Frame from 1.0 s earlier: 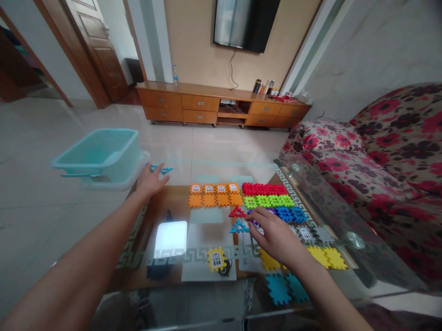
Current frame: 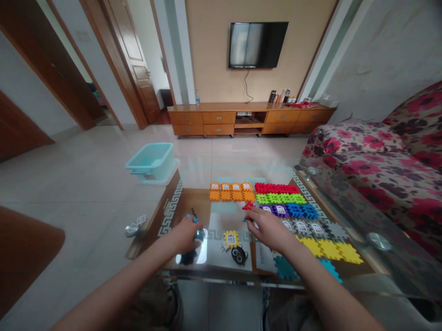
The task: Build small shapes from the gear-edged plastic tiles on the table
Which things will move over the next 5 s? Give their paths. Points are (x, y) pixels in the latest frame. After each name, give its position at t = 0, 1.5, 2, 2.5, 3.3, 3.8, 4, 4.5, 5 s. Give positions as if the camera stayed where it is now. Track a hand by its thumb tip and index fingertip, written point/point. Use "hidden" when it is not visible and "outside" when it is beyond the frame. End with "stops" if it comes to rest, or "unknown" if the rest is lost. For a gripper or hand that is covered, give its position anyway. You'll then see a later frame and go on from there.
light blue triangular tile: (195, 220) (212, 225) (219, 226) (219, 223) (233, 210) (233, 212) (229, 217) (224, 224) (224, 223)
light blue triangular tile: hidden hidden hidden hidden (210, 223) (216, 218) (219, 220) (224, 228) (225, 227)
left hand: (199, 243)/(203, 232) (215, 234)/(215, 226) (222, 231)/(223, 219) (223, 227)/(217, 224) (207, 230)/(208, 230) (213, 216)/(215, 221) (218, 218)/(220, 225) (224, 226)/(229, 230) (224, 227)/(232, 225)
right hand: (249, 221)/(246, 223) (235, 235)/(230, 228) (228, 235)/(222, 226) (224, 232)/(227, 234) (239, 211)/(244, 216) (239, 213)/(239, 213) (237, 216)/(235, 216) (230, 224)/(226, 223) (232, 222)/(227, 220)

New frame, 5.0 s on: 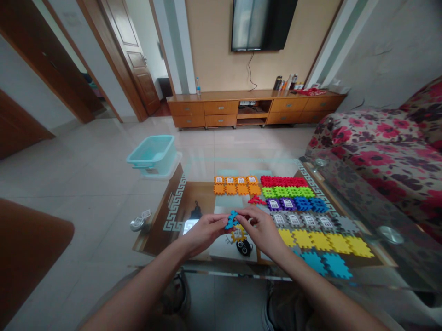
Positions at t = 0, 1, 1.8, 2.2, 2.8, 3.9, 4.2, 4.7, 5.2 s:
light blue triangular tile: (232, 220) (229, 211) (233, 207) (232, 207) (231, 210) (232, 214) (231, 215) (233, 211) (237, 210)
left hand: (231, 222)/(238, 220) (226, 214)/(229, 213) (221, 216)/(221, 211) (221, 215)/(223, 214) (222, 217)/(222, 218) (222, 223)/(224, 223) (221, 223)/(224, 224) (223, 218)/(225, 220) (227, 213)/(228, 217)
right hand: (238, 216)/(233, 214) (242, 217)/(239, 209) (247, 212)/(245, 211) (246, 213)/(243, 212) (245, 216)/(241, 213) (243, 217)/(239, 215) (242, 219)/(238, 216) (251, 211)/(249, 208) (266, 202)/(264, 202)

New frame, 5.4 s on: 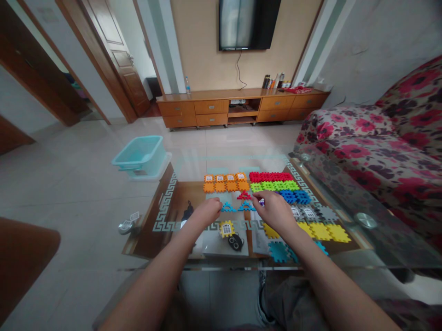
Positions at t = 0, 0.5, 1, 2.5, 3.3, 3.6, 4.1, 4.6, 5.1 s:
right hand: (254, 198)/(252, 198) (252, 200)/(251, 200) (252, 201)/(252, 202) (252, 203)/(252, 206) (250, 205)/(252, 210) stops

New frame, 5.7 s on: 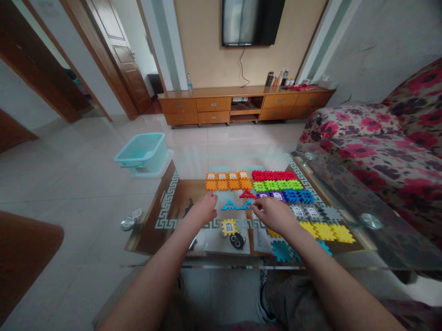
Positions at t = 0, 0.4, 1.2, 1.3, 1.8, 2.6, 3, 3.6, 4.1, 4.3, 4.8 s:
small white window insert: (137, 213) (137, 213) (162, 212) (166, 211) (182, 210) hidden hidden hidden (220, 216) (219, 212) (226, 209)
left hand: (213, 209)/(216, 205) (170, 198)/(163, 193) (153, 210)/(155, 206) (158, 208)/(159, 207) (178, 215)/(183, 211) (198, 214)/(198, 213) (196, 231)/(201, 223) (198, 232)/(201, 226) (227, 223)/(223, 215) (227, 217)/(222, 212) (223, 210)/(221, 204)
right hand: (254, 206)/(257, 212) (254, 205)/(257, 211) (253, 206)/(257, 212) (253, 206)/(256, 212) (251, 206)/(254, 210) (248, 211)/(250, 215) (248, 211)/(250, 216) (247, 213)/(249, 216) (226, 217)/(222, 214) (227, 215)/(225, 213) (232, 210)/(234, 207)

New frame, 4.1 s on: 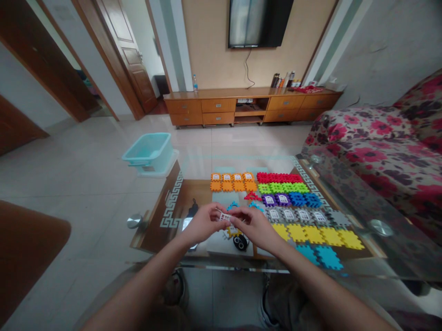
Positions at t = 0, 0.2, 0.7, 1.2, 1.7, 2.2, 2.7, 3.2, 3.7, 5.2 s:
small white window insert: (225, 217) (225, 213) (232, 210) (231, 211) (230, 212) (230, 214) (229, 212) (228, 215) (228, 216) (218, 201)
left hand: (231, 224)/(227, 216) (231, 218)/(226, 213) (227, 210)/(225, 204) (230, 212)/(232, 207) (230, 215)/(231, 209) (229, 213)/(230, 211) (226, 217)/(227, 209) (225, 223)/(225, 213) (224, 224)/(226, 211) (216, 208)/(215, 203)
right hand: (230, 218)/(226, 215) (232, 216)/(229, 214) (236, 211)/(238, 208) (236, 212)/(237, 214) (233, 215)/(235, 218) (232, 216)/(233, 223) (231, 217)/(233, 223) (230, 217)/(232, 225) (230, 220)/(232, 227) (240, 208)/(239, 212)

